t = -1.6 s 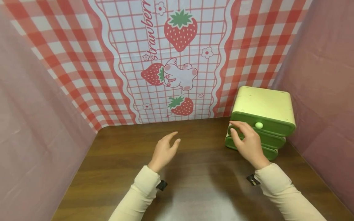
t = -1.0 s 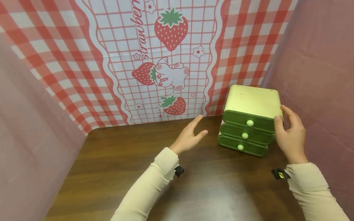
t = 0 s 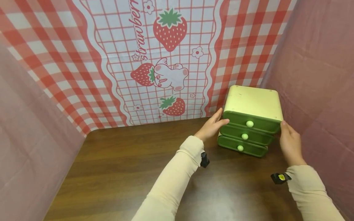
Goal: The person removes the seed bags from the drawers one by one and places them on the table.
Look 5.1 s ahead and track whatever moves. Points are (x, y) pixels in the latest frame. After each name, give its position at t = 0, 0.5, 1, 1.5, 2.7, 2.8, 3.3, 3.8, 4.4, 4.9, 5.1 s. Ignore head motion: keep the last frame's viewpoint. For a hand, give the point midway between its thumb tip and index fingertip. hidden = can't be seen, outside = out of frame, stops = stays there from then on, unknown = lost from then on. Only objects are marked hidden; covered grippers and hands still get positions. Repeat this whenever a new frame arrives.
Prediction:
green three-drawer cabinet with pale yellow top: (250, 120) (249, 120) (243, 122) (228, 123) (187, 126) (184, 127) (179, 129) stops
green drawer with round knob: (251, 123) (250, 123) (244, 125) (229, 128) (189, 132) (186, 133) (182, 135) stops
left hand: (227, 113) (228, 115) (222, 118) (207, 122) (167, 133) (164, 134) (158, 136) (153, 132) (157, 121) stops
right hand: (285, 121) (284, 122) (278, 122) (262, 122) (217, 123) (214, 123) (209, 124) (211, 124) (197, 133) (183, 139) (183, 139)

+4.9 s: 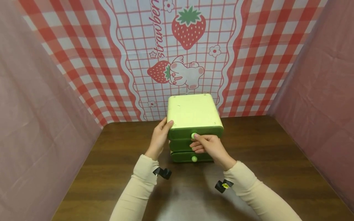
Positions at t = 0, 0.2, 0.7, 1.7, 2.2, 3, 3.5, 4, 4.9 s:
green drawer with round knob: (195, 133) (195, 133) (196, 136) (198, 147) (199, 153) stops
right hand: (195, 137) (195, 138) (196, 141) (198, 164) (200, 177) (202, 187) (212, 160) (199, 143) (194, 146)

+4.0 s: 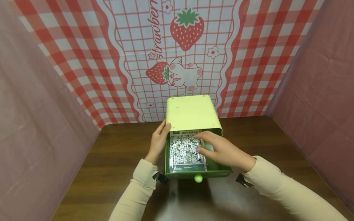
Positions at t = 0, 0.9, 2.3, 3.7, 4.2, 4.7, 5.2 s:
white-flower seed packet: (186, 150) (186, 151) (185, 151) (197, 148) (206, 158) (224, 130) (242, 110)
right hand: (198, 144) (193, 147) (202, 139) (212, 148) (218, 155) (239, 133) (255, 112)

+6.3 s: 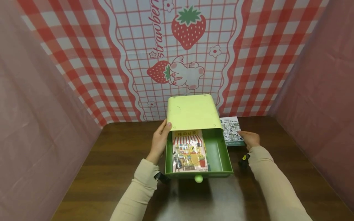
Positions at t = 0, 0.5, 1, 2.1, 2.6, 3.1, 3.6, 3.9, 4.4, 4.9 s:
right hand: (242, 132) (238, 137) (240, 139) (221, 116) (203, 139) (198, 147) (196, 147) (197, 143) (199, 140) (202, 138)

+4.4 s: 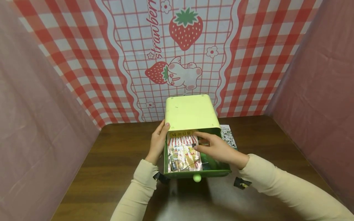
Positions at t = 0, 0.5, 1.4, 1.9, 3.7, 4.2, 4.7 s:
pink seed packet with striped shop illustration: (184, 151) (184, 151) (185, 150) (187, 148) (233, 109) (245, 112) (244, 128)
right hand: (197, 139) (201, 137) (198, 149) (200, 147) (249, 113) (259, 115) (259, 129)

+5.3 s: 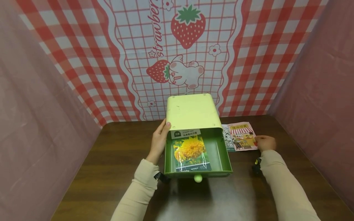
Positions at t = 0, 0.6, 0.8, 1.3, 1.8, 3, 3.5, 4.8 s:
right hand: (259, 138) (256, 142) (257, 142) (256, 141) (249, 119) (200, 145) (198, 148) (196, 147)

